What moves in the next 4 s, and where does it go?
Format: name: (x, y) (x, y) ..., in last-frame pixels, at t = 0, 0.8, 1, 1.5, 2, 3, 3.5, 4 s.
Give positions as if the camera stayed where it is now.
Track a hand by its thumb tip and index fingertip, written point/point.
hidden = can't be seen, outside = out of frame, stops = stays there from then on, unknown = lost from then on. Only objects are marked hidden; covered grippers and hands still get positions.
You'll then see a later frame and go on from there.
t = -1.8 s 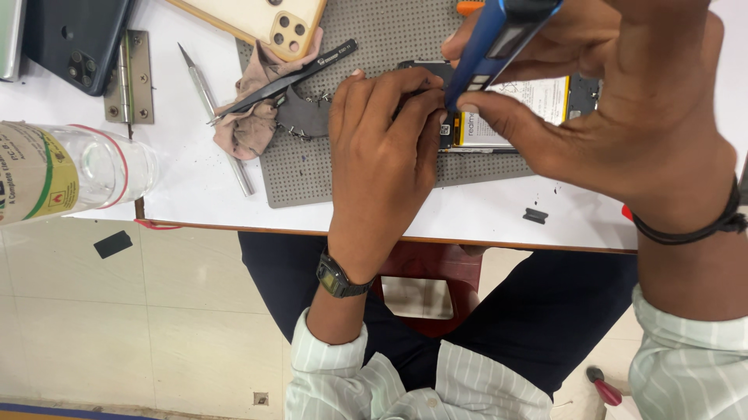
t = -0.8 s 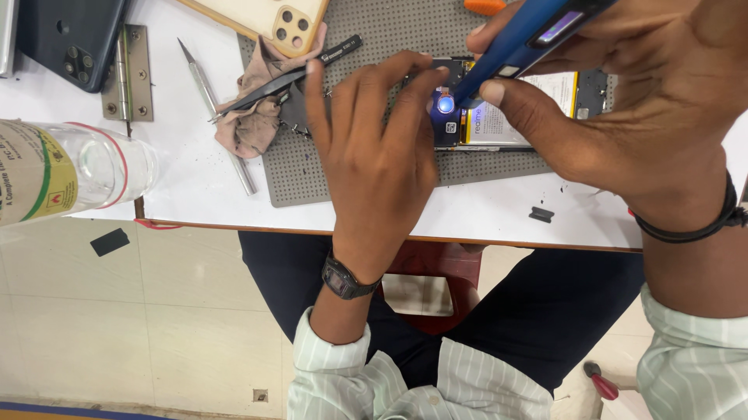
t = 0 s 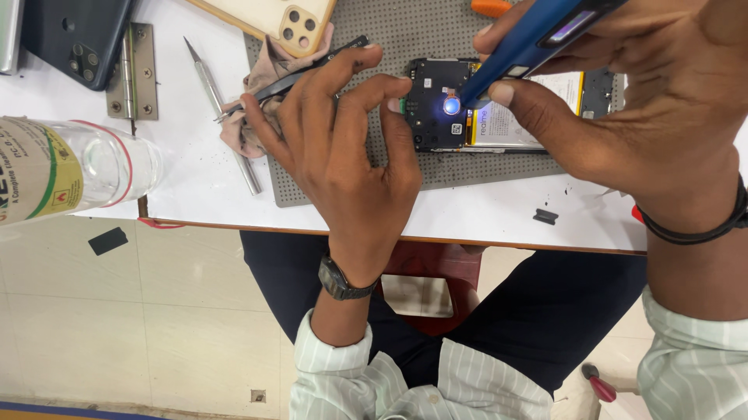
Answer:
blue electric screwdriver: (538, 37) (540, 38) (536, 36) (561, 35) (548, 43) outside stops
realme phone with exposed battery: (510, 107) (510, 109) (510, 107) (509, 104) (503, 99) (496, 101) (506, 95) (520, 94)
left hand: (390, 102)/(402, 90) (398, 103)/(405, 91) (398, 102)/(404, 91) (410, 102)/(411, 89) (429, 92)/(423, 84) (427, 86)/(424, 68) (427, 147)/(446, 111) (473, 116)/(441, 38)
right hand: (504, 80)/(526, 41) (514, 81)/(539, 40) (511, 73)/outside (513, 87)/(562, 11) (551, 48)/outside (508, 98)/(491, 40) (504, 140)/(501, 58) (519, 140)/(518, 53)

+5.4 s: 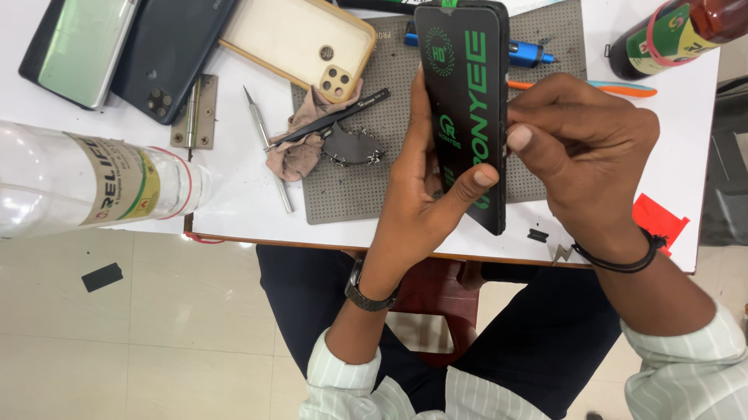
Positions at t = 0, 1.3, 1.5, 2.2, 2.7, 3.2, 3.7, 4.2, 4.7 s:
realme phone with exposed battery: (463, 114) (483, 121) (487, 119) (460, 130) (430, 127) (437, 140) (435, 153) (408, 154) (416, 153)
left hand: (490, 178)/(421, 80) (510, 198)/(395, 95) (511, 201)/(397, 98) (501, 183)/(403, 91) (474, 163)/(378, 91) (393, 155)/(374, 98) (382, 164)/(374, 103) (344, 172)/(358, 108) (346, 182)/(420, 123)
right hand: (508, 129)/(508, 116) (531, 157)/(523, 139) (531, 157)/(525, 140) (522, 128)/(510, 144) (493, 149)/(474, 119) (487, 153)/(456, 125) (489, 162)/(450, 133) (485, 207)/(446, 191) (486, 219)/(460, 210)

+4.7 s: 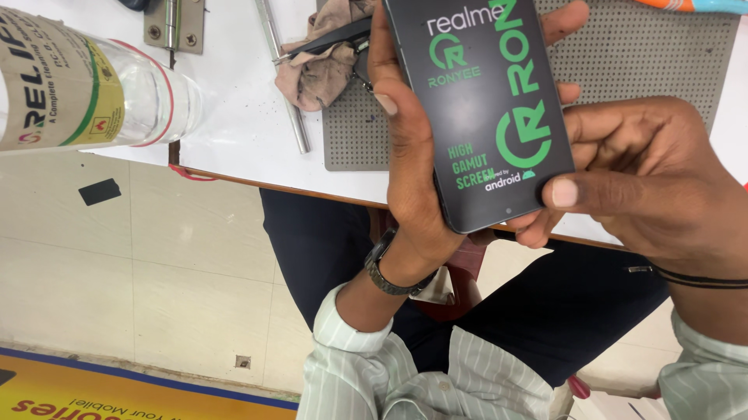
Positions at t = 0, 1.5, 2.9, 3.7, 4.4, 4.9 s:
realme phone with exposed battery: (482, 82) (511, 55) (588, 13) (637, 72) (655, 84) (644, 113)
left hand: (385, 114)/(492, 38) (510, 168)/(422, 1) (539, 151)/(513, 38) (547, 178)/(546, 84) (556, 190)/(550, 101) (541, 194)/(539, 110)
right hand: (559, 182)/(520, 165) (542, 164)/(523, 134) outside (734, 8)/outside outside (685, 131)/outside

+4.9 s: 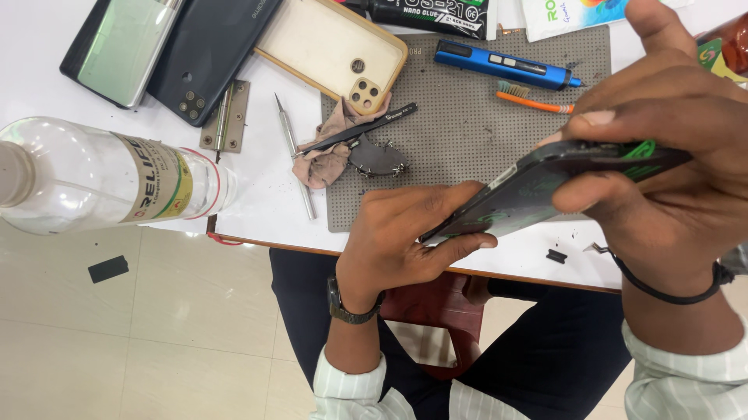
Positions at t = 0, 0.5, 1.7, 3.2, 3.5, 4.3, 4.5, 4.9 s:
realme phone with exposed battery: (538, 189) (541, 195) (544, 175) (461, 148) (449, 149) (461, 148) (460, 148) (439, 145)
left hand: (492, 247)/(478, 188) (491, 258)/(480, 193) (506, 259)/(492, 183) (449, 200)/(434, 165) (435, 202)/(425, 161) (446, 202)/(431, 168) (443, 207)/(428, 168) (432, 197)/(409, 162)
right hand: (552, 200)/(595, 130) (555, 168)/(605, 125) (575, 108)/(602, 82) (527, 197)/(514, 208) (549, 269)/(502, 217) (527, 212)/(508, 212) (540, 221)/(519, 215) (507, 253)/(493, 230)

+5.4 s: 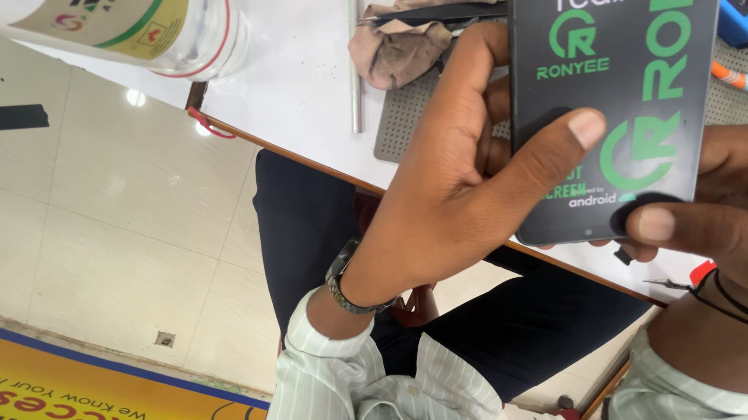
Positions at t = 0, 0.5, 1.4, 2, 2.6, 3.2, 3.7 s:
realme phone with exposed battery: (610, 76) (611, 67) (608, 49) (612, 48) (617, 36) (658, 22) (584, 20)
left hand: (581, 126)/(554, 69) (593, 133)/(548, 55) (585, 147)/(530, 0) (584, 147)/outside (582, 139)/outside (585, 148)/(562, 10) (588, 218)/(502, 11)
right hand: (631, 223)/(611, 200) (612, 242)/(608, 183) (557, 172)/(578, 116) (629, 154)/(585, 130) (612, 136)/(588, 93) (696, 70)/(712, 55) (598, 107)/(649, 81)

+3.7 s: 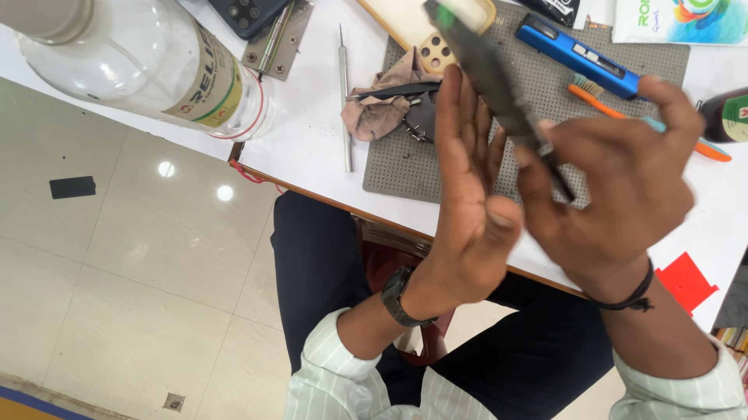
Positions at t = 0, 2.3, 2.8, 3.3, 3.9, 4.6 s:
realme phone with exposed battery: (500, 93) (471, 130) (475, 134) (444, 100) (449, 115) (516, 158)
dark blue phone back cover: (248, 14) outside (590, 58) (527, 151) (527, 147) (624, 123)
left hand: (496, 215)/(441, 91) (440, 129)/(470, 78) (437, 142)/(465, 93) (424, 161)/(487, 104) (412, 176)/(505, 120) (509, 139)/(535, 120)
right hand: (525, 149)/(548, 129) (324, 13)/outside (548, 141)/(641, 66) (488, 218)/(579, 138) (495, 217)/(571, 144) (705, 153)/(611, 122)

